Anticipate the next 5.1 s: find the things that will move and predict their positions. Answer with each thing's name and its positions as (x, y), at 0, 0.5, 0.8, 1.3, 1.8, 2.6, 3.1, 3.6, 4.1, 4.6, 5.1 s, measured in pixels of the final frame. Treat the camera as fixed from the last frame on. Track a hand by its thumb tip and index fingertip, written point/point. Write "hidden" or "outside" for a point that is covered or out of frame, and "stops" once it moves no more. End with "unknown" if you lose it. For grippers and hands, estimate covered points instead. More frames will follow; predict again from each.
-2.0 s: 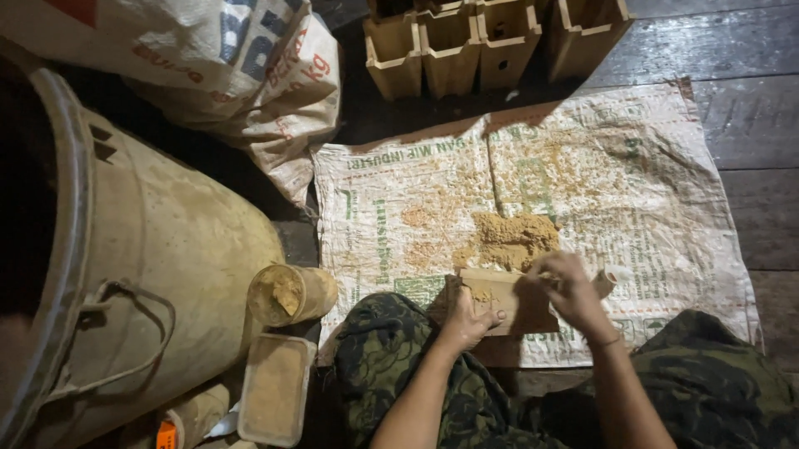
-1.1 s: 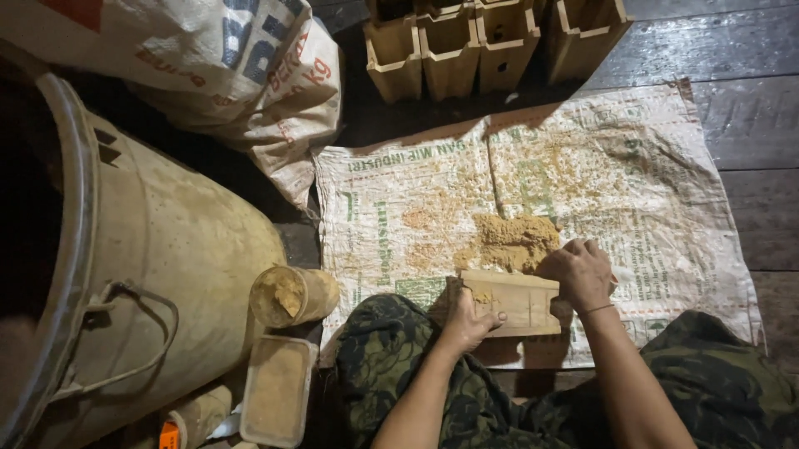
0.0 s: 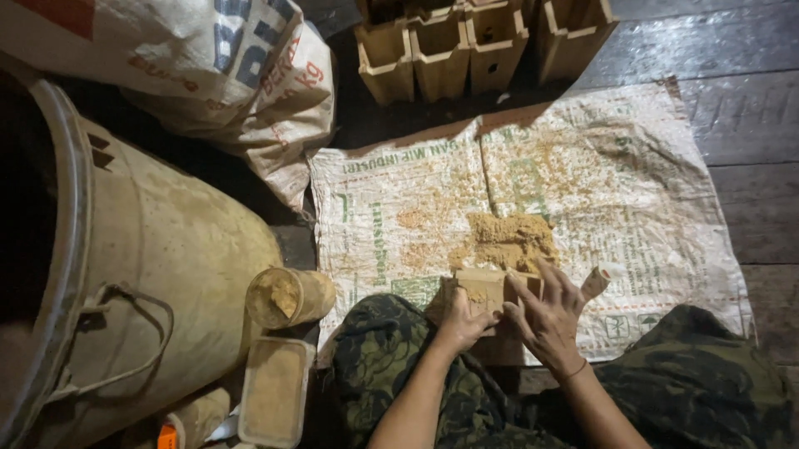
small white glue bottle: (604, 274) (604, 274) (604, 274) (604, 274) (604, 274) (573, 278) (487, 295) (478, 299) stops
left hand: (497, 312)/(481, 294) (494, 308)/(474, 297) (494, 313)/(475, 303) (496, 311)/(476, 300) (496, 308)/(476, 291) (455, 285)/(447, 277) (441, 281)/(494, 276) (442, 282)/(495, 286) (444, 282)/(487, 290) (445, 282)/(486, 295) (446, 281)/(478, 294)
right hand: (508, 304)/(511, 273) (493, 312)/(488, 292) (499, 309)/(494, 295) (496, 311)/(491, 294) (609, 296)/(625, 291) (557, 288)/(559, 288) (492, 306)/(496, 289) (481, 310)/(485, 295) (480, 305)/(480, 295) stops

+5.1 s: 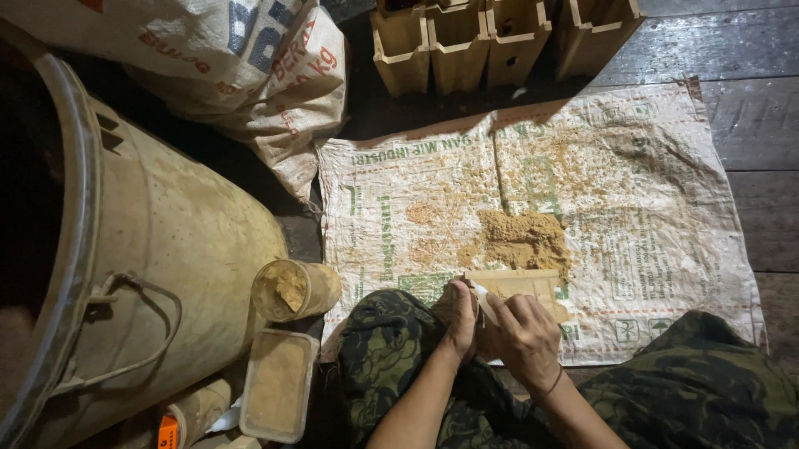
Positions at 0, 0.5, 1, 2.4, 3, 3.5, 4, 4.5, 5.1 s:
small white glue bottle: (486, 303) (485, 303) (486, 302) (492, 292) (495, 294) (567, 345) (562, 336) (543, 334) (538, 333)
left hand: (454, 281)/(487, 295) (454, 281)/(488, 296) (454, 282)/(474, 294) (456, 282)/(478, 271) (457, 283)/(464, 272) (463, 282)/(453, 274) stops
right hand: (487, 310)/(489, 296) (485, 308)/(488, 298) (492, 310)/(491, 296) (491, 302)/(495, 287) (494, 300)/(501, 289) (559, 357)/(573, 341) (547, 355)/(555, 348) (542, 358)/(537, 338) (534, 351)/(544, 346)

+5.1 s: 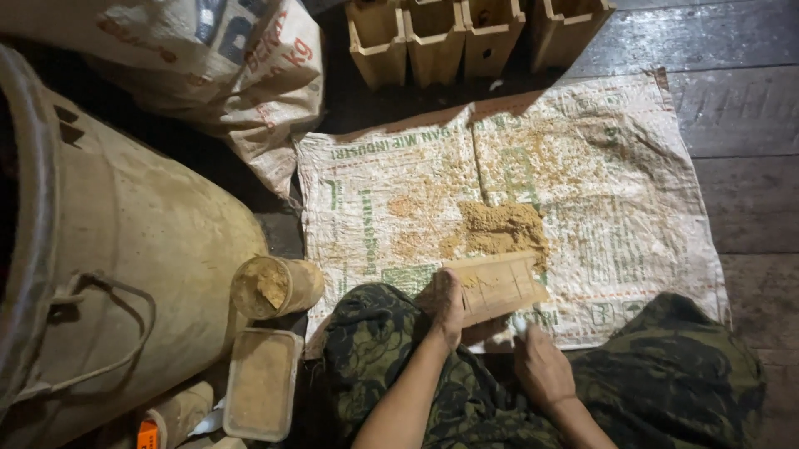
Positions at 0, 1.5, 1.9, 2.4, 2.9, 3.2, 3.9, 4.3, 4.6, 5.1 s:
small white glue bottle: (521, 324) (640, 210) (710, 166) (513, 308) (497, 305) (507, 304) (469, 293) (466, 294) (464, 293) (473, 289)
left hand: (448, 273)/(436, 267) (445, 275)/(437, 270) (446, 273)/(439, 268) (458, 278)/(459, 276) (483, 295)/(480, 287) (427, 268)/(429, 269) (387, 244)/(402, 241) stops
right hand: (517, 342)/(526, 337) (651, 213)/(630, 195) (729, 173)/(718, 144) (505, 319)/(505, 306) (500, 317)/(498, 296) (512, 313)/(509, 294) (466, 300)/(472, 287) (467, 303)/(469, 286) (466, 301)/(468, 285) (476, 299)/(478, 286)

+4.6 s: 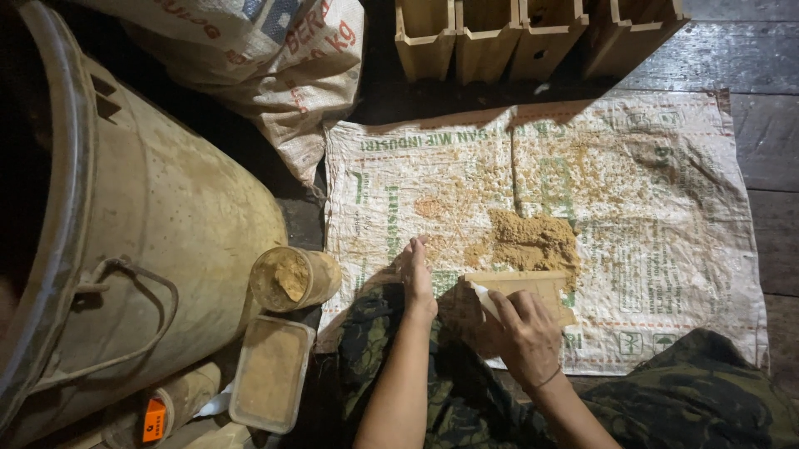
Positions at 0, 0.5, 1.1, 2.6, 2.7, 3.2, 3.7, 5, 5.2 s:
hollow tapered wooden box: (514, 302) (514, 302) (514, 302) (514, 302) (514, 302) (514, 302) (515, 305) (515, 299) (506, 276)
small white glue bottle: (487, 301) (497, 298) (511, 298) (553, 299) (558, 299) (574, 300) (598, 295) (606, 296) (632, 289)
left hand: (414, 243)/(428, 238) (415, 241)/(431, 238) (416, 241)/(432, 238) (417, 243)/(433, 240) (417, 243)/(433, 239) (416, 243)/(433, 239) (465, 284)/(457, 288) (494, 322)/(469, 292) (474, 300)/(454, 277)
right hand: (488, 310)/(491, 293) (499, 309)/(502, 295) (510, 305)/(517, 297) (549, 299)/(562, 300) (553, 299)/(565, 299) (569, 296)/(580, 296) (592, 296)/(602, 290) (598, 300)/(616, 294) (625, 294)/(637, 284)

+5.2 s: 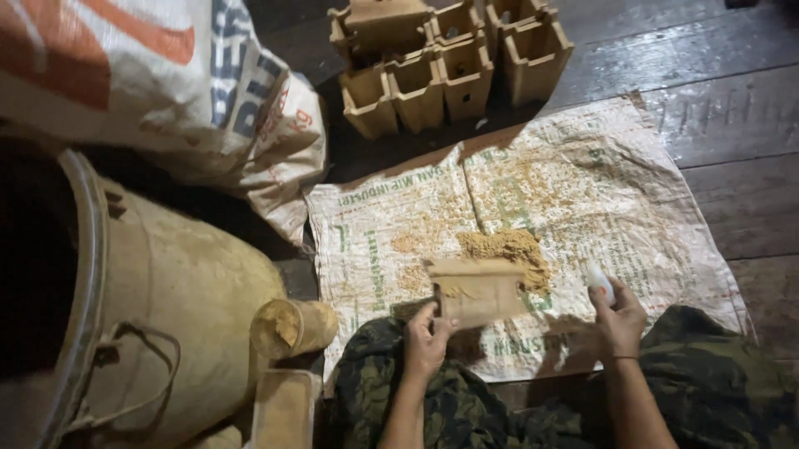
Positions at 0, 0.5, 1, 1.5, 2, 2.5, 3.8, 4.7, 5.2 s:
hollow tapered wooden box: (478, 291) (413, 243) (424, 261) (471, 276) (470, 290) (464, 293) (475, 309) stops
left hand: (453, 318)/(436, 302) (416, 282)/(411, 272) (412, 286)/(406, 275) (441, 289)/(440, 280) (424, 278)/(444, 274) (440, 291)/(436, 283) (456, 322)/(443, 306) (468, 310)/(450, 302) (460, 316)/(443, 299)
right hand: (595, 288)/(605, 277) (593, 285)/(618, 283) (604, 304)/(643, 271) (500, 306)/(510, 283) (495, 305)/(502, 301) (529, 257)/(515, 271) (511, 293)/(517, 279) (511, 285)/(512, 273) (503, 301)/(506, 277)

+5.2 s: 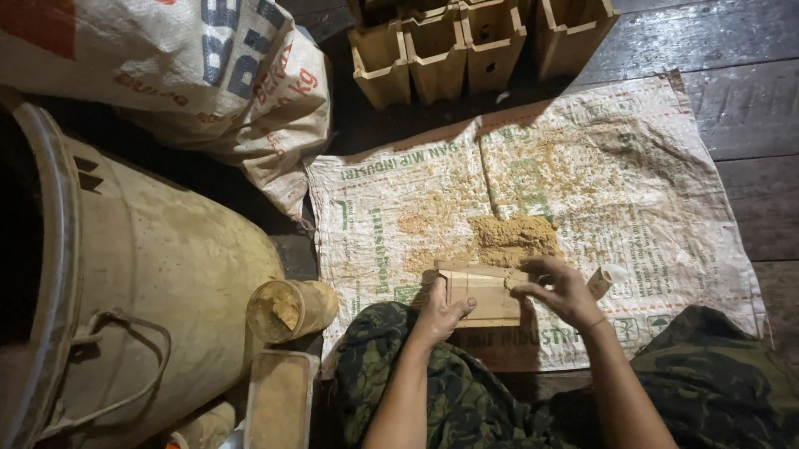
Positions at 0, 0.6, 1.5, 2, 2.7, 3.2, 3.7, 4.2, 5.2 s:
hollow tapered wooden box: (482, 294) (484, 296) (484, 296) (485, 296) (495, 298) (493, 297) (489, 294) (498, 297) (489, 293)
left hand: (468, 304)/(450, 284) (477, 304)/(457, 289) (472, 305)/(455, 285) (472, 312)/(453, 283) (476, 317)/(453, 284) (480, 317)/(459, 289) (487, 315)/(465, 293) (486, 314)/(465, 292) (476, 317)/(467, 296)
right hand: (515, 292)/(520, 266) (502, 277)/(509, 262) (508, 281)/(507, 274) (497, 272)/(500, 256) (549, 260)/(552, 260) (505, 281)/(504, 266) (491, 275)/(491, 257) (543, 259)/(548, 253) (475, 275)/(475, 257)

